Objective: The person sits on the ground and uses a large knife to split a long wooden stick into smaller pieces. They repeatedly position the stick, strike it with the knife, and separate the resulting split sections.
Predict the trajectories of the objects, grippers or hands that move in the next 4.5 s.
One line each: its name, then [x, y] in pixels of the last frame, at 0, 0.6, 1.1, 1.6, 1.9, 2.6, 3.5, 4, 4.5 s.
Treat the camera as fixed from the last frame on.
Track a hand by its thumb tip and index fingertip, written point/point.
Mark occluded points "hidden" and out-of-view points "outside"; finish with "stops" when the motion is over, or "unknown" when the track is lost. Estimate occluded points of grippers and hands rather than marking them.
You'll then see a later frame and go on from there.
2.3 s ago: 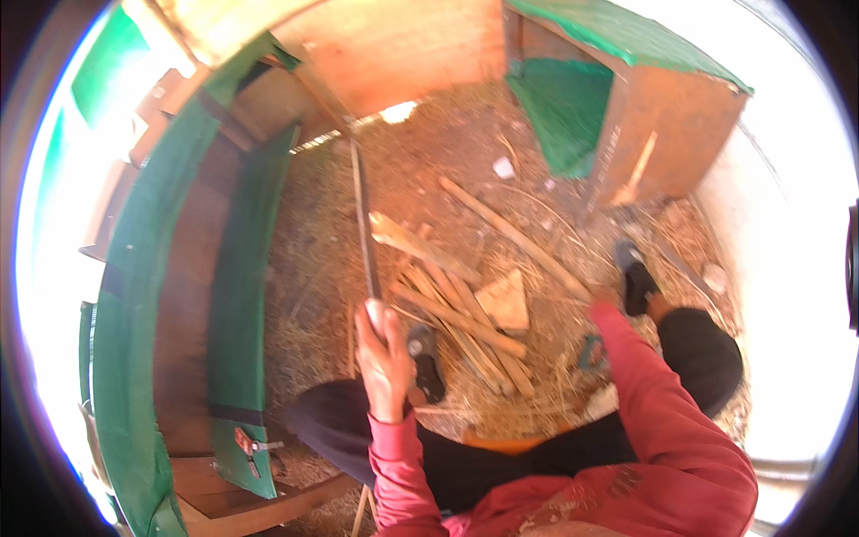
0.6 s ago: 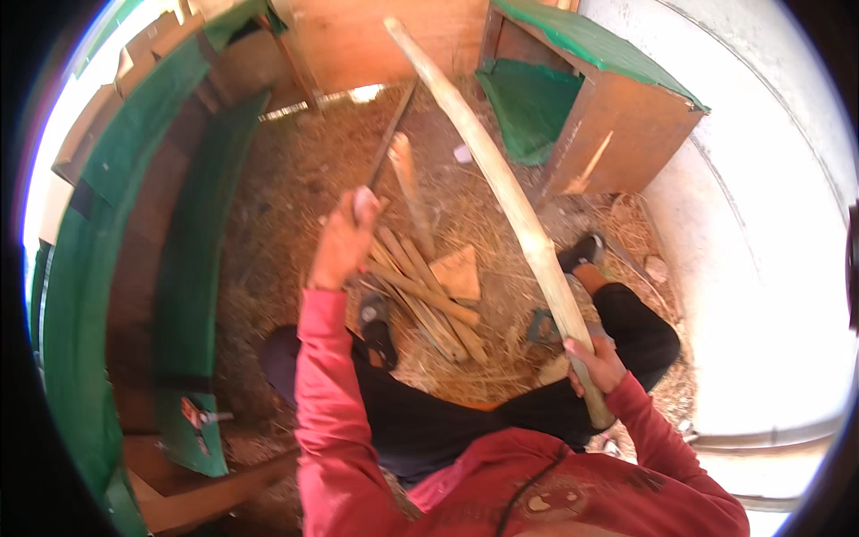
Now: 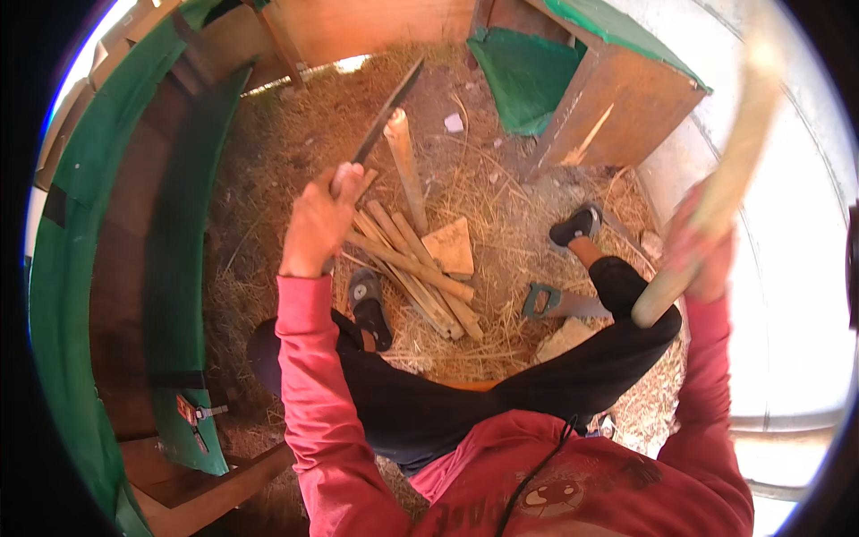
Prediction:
machete with pale handle: [378, 128] [371, 159] [385, 133] [382, 140] [384, 147] [387, 118] [486, 145] [394, 146] [382, 146]
long thick bamboo pole: [732, 168] [509, 220] [678, 159] [544, 212] [520, 217] [804, 233] [508, 203] [496, 220] [765, 266]
short thick bamboo section: [407, 169] [404, 180] [411, 172] [410, 177] [414, 182] [416, 166] [472, 171] [417, 180] [411, 176]
left hand: [357, 164]/[349, 184] [355, 194]/[340, 219] [364, 184]/[345, 190] [365, 185]/[346, 199] [368, 188]/[344, 203] [360, 161]/[325, 162] [414, 205]/[402, 197] [345, 234]/[326, 232] [343, 219]/[322, 222]
right hand: [692, 226]/[681, 194] [566, 373]/[563, 353] [655, 204]/[645, 167] [602, 350]/[604, 342] [566, 375]/[562, 345] [775, 224]/[765, 218] [584, 371]/[587, 352] [566, 367]/[568, 348] [739, 262]/[738, 217]

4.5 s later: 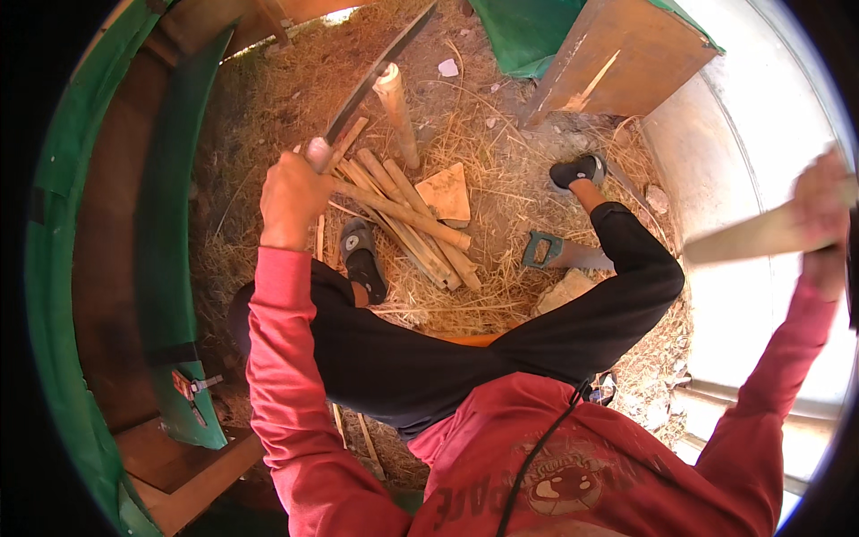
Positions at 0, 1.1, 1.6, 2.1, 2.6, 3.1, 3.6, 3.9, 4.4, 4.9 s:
machete with pale handle: [366, 86] [357, 117] [381, 80] [392, 108] [404, 135] [390, 125] [404, 138] [398, 127] [398, 123] [396, 139]
long thick bamboo pole: [792, 226] [527, 172] [793, 192] [602, 128] [512, 190] [742, 118] [561, 137] [723, 103] [532, 122] [502, 174]
short thick bamboo section: [399, 115] [384, 125] [402, 107] [402, 107] [418, 105] [398, 103] [415, 96] [403, 96] [398, 87] [388, 89]
left hand: [326, 164]/[305, 170] [323, 186]/[304, 196] [350, 148]/[328, 154] [368, 166]/[350, 173] [389, 169]/[368, 171] [383, 164]/[363, 172] [396, 158]/[380, 166] [389, 161]/[374, 172] [391, 158]/[378, 164] [384, 166]/[372, 174]
right hand: [765, 216]/[763, 167] [589, 329]/[590, 320] [822, 145]/[814, 141] [630, 241]/[627, 222] [562, 274]/[564, 273] [712, 94]/[702, 86] [609, 251]/[611, 239] [677, 85]/[675, 84] [581, 222]/[582, 216] [542, 228]/[552, 222]

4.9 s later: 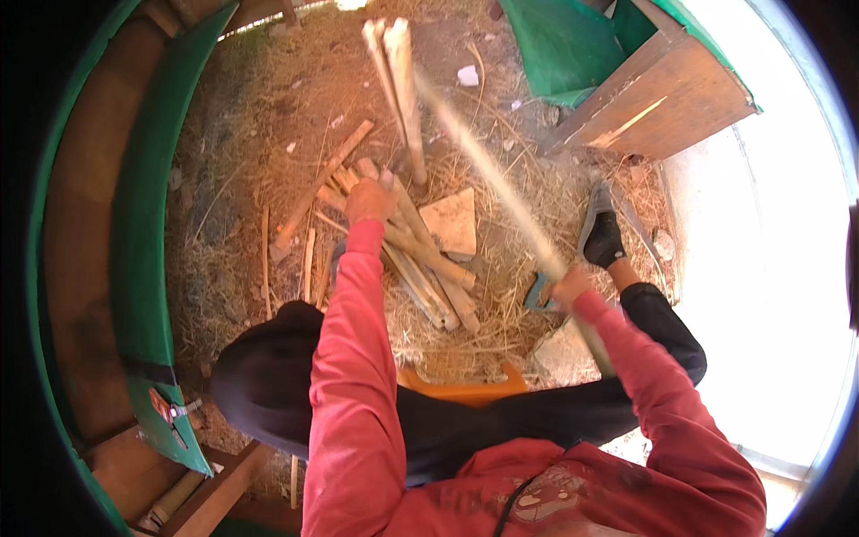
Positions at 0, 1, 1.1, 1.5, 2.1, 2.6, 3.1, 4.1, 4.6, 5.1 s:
machete with pale handle: [403, 157] [394, 173] [390, 170] [399, 172] [409, 169] hidden hidden [408, 264] [408, 264] [420, 273]
long thick bamboo pole: [517, 215] [514, 213] [527, 184] [638, 137] [491, 204] [500, 220] stops
short thick bamboo section: [401, 98] [355, 127] [344, 128] [367, 120] [401, 116] [439, 98] [361, 99] [113, 226] [346, 245] [374, 247]
split bamboo half: hidden hidden hidden hidden hidden hidden [409, 253] [509, 213] [359, 274] [359, 274]
left hand: [385, 188]/[370, 194] [370, 204]/[356, 209] [368, 208]/[356, 211] [371, 211]/[361, 211] [390, 209]/[378, 209] [439, 54]/[454, 65] [339, 20]/[342, 47] unknown
right hand: [552, 279]/[561, 272] [531, 281]/[533, 283] [535, 266]/[536, 265] [575, 199]/[578, 187] [507, 261]/[534, 238] [453, 88]/[462, 83] [450, 224]/[454, 229] [626, 247]/[614, 263] [460, 289]/[462, 290] [413, 320]/[422, 295]

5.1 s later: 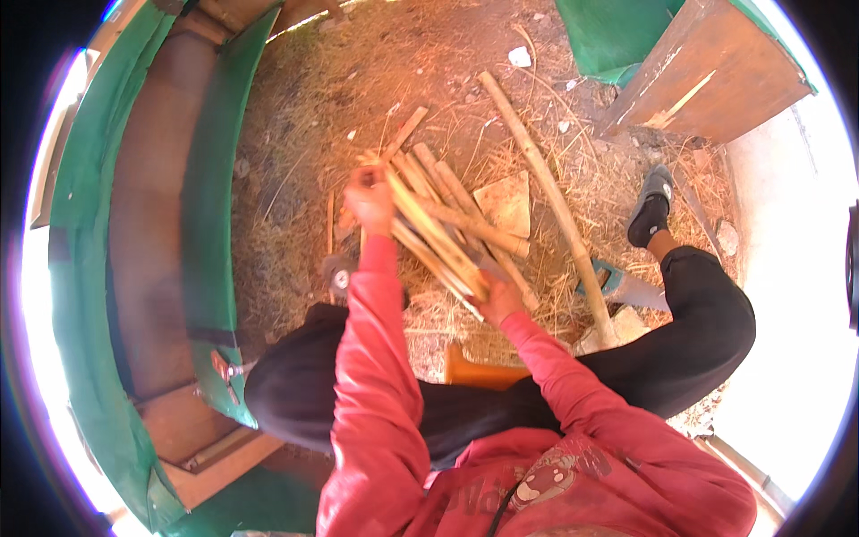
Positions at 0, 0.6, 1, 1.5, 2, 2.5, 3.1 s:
machete with pale handle: [467, 252] [463, 225] [459, 231] [487, 237] [581, 195] [647, 211] [597, 217]
thin bamboo strip: [389, 154] [389, 154] [394, 122] [380, 117] [291, 39] [595, 221] [547, 259]
left hand: [382, 172]/[380, 170] [374, 219]/[357, 201] [372, 221]/[358, 211] [305, 194]/[300, 184] [206, 143]/[193, 134] [415, 199]/[418, 185] [460, 230]/[468, 216]
right hand: [466, 297]/[479, 273] [510, 292]/[517, 269] [502, 294]/[509, 275] [537, 317]/[545, 304] [559, 315]/[558, 303] [573, 309]/[580, 288] [553, 303]/[565, 288]

